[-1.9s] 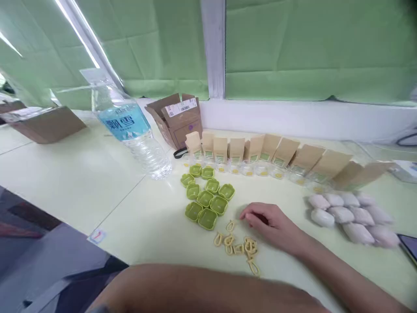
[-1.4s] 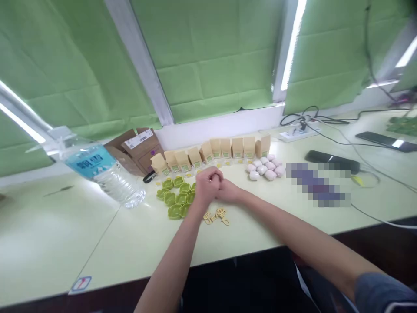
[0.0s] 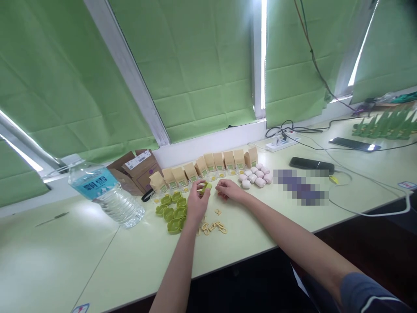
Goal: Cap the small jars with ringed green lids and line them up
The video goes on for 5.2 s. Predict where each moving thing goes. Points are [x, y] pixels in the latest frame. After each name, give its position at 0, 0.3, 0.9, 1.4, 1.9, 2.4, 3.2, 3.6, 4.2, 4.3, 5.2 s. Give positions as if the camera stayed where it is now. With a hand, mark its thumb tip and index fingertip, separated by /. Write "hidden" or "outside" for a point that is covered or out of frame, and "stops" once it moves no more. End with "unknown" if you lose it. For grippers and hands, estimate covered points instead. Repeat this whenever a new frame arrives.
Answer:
green plastic lid: [206, 187] [201, 192] [209, 190] [211, 192] [212, 193] [211, 192] stops
left hand: [209, 189]/[205, 183] [205, 191]/[203, 186] [217, 193]/[212, 184] [214, 195]/[213, 183] [216, 198]/[217, 188] [217, 197]/[214, 187] [217, 196]/[214, 186] [216, 195]/[215, 184] stops

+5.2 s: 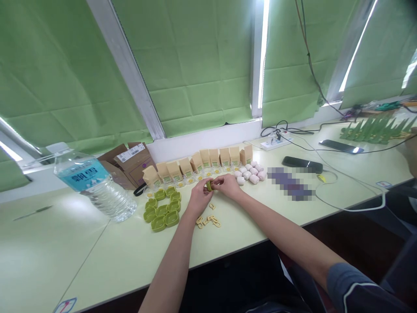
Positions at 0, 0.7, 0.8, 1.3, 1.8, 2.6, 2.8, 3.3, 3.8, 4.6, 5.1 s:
right hand: [212, 186]/[211, 185] [212, 186]/[211, 186] [211, 186]/[211, 186] [214, 179]/[212, 180] [213, 180]/[211, 177] [211, 183]/[212, 178] [210, 184]/[211, 178] [210, 186]/[211, 181] [212, 187]/[210, 183] stops

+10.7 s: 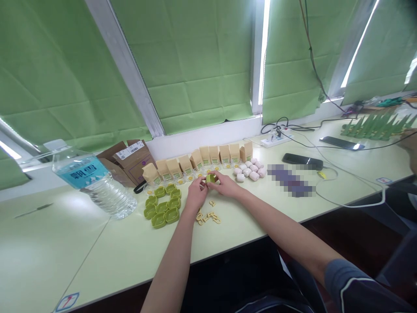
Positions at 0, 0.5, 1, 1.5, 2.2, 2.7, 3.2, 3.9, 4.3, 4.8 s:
pale pink rounded jar: [237, 171] [231, 167] [222, 174] [218, 178] [214, 185] [213, 187] [213, 181] stops
right hand: [209, 184]/[208, 175] [231, 168]/[229, 166] [219, 174]/[215, 175] [219, 179]/[211, 178] [212, 189]/[210, 181] [212, 193]/[210, 188] [213, 185]/[210, 179] [213, 181]/[214, 175] stops

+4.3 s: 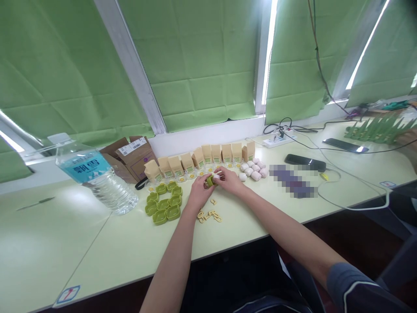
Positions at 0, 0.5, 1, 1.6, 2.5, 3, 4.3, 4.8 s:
left hand: [215, 185]/[213, 175] [216, 184]/[213, 175] [215, 184]/[212, 175] [215, 185]/[212, 176] [210, 177]/[210, 175] [210, 177]/[212, 173] [209, 179]/[213, 176] [210, 180]/[213, 177]

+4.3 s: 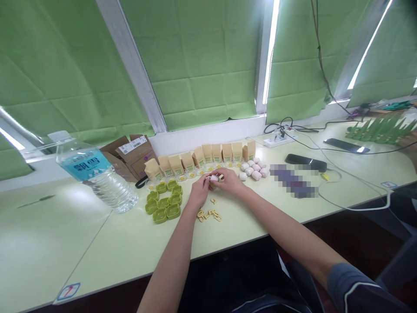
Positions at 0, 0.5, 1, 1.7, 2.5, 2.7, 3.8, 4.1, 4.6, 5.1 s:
left hand: [210, 178]/[213, 175] [210, 179]/[213, 176] [208, 180]/[212, 177] [209, 179]/[211, 177] [209, 177]/[211, 175] [208, 177]/[210, 174] [207, 178]/[211, 176] [209, 178]/[212, 176] [218, 185]/[216, 175] [211, 181]/[211, 175]

